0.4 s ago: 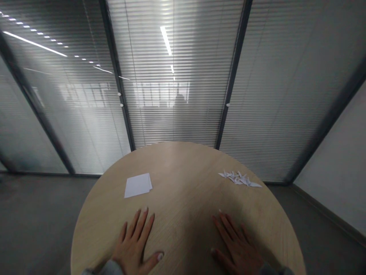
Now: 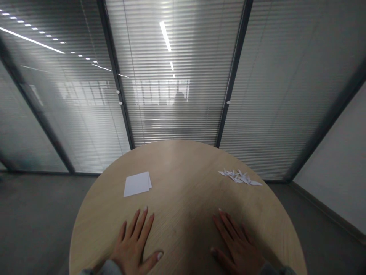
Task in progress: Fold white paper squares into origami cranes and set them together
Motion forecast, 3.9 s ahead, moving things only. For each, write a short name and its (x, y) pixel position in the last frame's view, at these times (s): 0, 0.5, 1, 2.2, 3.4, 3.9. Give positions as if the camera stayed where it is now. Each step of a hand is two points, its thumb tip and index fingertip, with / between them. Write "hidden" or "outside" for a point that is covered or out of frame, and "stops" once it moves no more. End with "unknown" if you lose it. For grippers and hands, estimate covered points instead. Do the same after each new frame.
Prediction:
left hand: (157, 250)/(153, 216) (158, 250)/(153, 216) (157, 250)/(153, 216) (153, 241)/(152, 213) (143, 189)/(145, 180) (144, 188)/(146, 182)

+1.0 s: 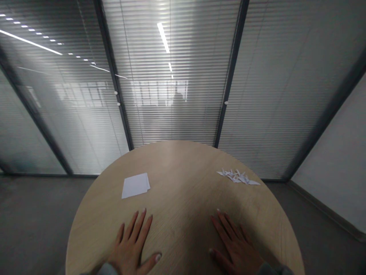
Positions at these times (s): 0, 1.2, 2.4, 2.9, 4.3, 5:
white paper square: (135, 186) (135, 186) (135, 186) (136, 182) (137, 180) (184, 194)
left hand: (155, 251)/(150, 217) (150, 243)/(149, 215) (141, 190)/(143, 182) (142, 190)/(144, 183) (138, 181)/(141, 181) (178, 179)/(176, 181)
right hand: (212, 249)/(211, 218) (212, 245)/(213, 215) (202, 182)/(199, 177) (202, 182)/(200, 178) (201, 183)/(199, 178) (194, 184)/(189, 182)

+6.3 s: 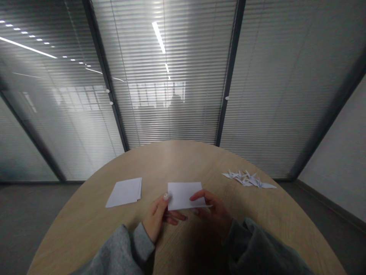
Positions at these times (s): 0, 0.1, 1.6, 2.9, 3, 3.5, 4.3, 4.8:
white paper square: (186, 199) (187, 198) (188, 205) (189, 210) (189, 210) (187, 202) (187, 203) (185, 200)
left hand: (169, 193)/(180, 198) (174, 202)/(180, 196) (185, 207)/(184, 216) (191, 214)/(189, 228) (191, 214)/(189, 227) (187, 208)/(187, 221) (187, 208)/(187, 220) (185, 205)/(186, 217)
right hand: (192, 209)/(193, 202) (193, 207)/(195, 202) (194, 200)/(196, 202) (196, 201)/(197, 202) (196, 201)/(197, 202) (192, 212)/(189, 210) (191, 210)/(189, 212) (196, 204)/(196, 210)

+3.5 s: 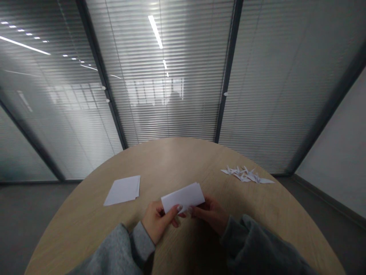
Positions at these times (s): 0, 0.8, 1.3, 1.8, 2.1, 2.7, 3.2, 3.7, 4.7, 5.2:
white paper square: (183, 199) (183, 200) (181, 196) (180, 196) (180, 195) (179, 196) (183, 200) (182, 200) (187, 193) (188, 192)
left hand: (183, 205)/(183, 217) (183, 204)/(183, 216) (181, 201)/(182, 213) (180, 200)/(183, 211) (180, 200)/(183, 211) (180, 199)/(180, 214) (187, 211)/(183, 215) (187, 209)/(184, 214) (178, 200)/(183, 210) (176, 197)/(184, 208)
right hand: (188, 208)/(185, 206) (186, 206)/(186, 208) (191, 200)/(193, 206) (195, 196)/(197, 206) (195, 195)/(198, 208) (194, 196)/(194, 208) (188, 206)/(189, 214) (187, 206)/(187, 213) (192, 199)/(196, 209) (193, 198)/(196, 208)

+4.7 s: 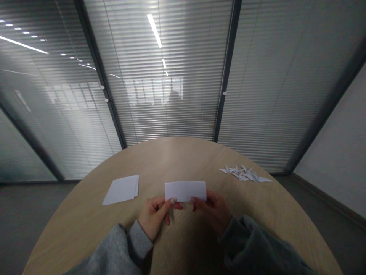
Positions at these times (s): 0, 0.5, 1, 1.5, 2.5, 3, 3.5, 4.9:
white paper square: (185, 192) (186, 191) (190, 196) (186, 192) (182, 185) (184, 188) (184, 190) (184, 200)
left hand: (176, 198)/(181, 208) (174, 195)/(182, 207) (178, 199)/(184, 209) (177, 198)/(181, 207) (170, 190)/(178, 202) (173, 193)/(176, 202) (172, 192)/(175, 198) (180, 205)/(174, 220)
right hand: (190, 197)/(194, 207) (191, 196)/(194, 206) (186, 203)/(189, 204) (187, 199)/(190, 205) (198, 187)/(193, 200) (204, 182)/(193, 192) (197, 192)/(191, 192) (193, 192)/(193, 198)

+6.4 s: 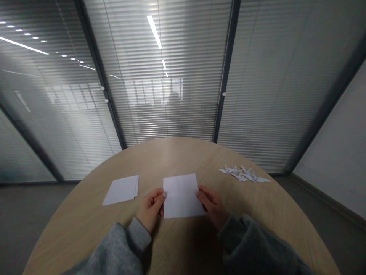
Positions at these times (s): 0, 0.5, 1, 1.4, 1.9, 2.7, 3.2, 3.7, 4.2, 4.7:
white paper square: (182, 196) (181, 194) (186, 193) (188, 198) (189, 201) (190, 202) (186, 196) (186, 195) (187, 196) (182, 205)
left hand: (170, 192)/(170, 199) (169, 192)/(170, 197) (177, 200)/(178, 206) (173, 201)/(181, 205) (182, 207)/(183, 214) (182, 206)/(181, 223) (179, 201)/(179, 216) (179, 201)/(180, 216) (180, 202)/(181, 216) (177, 204)/(175, 211)
right hand: (193, 191)/(190, 190) (194, 200)/(190, 192) (192, 198)/(198, 197) (191, 196)/(196, 193) (190, 196)/(196, 195) (189, 197)/(196, 196) (189, 197)/(192, 185) (189, 196)/(192, 203) (190, 196)/(195, 205) (184, 206)/(195, 212)

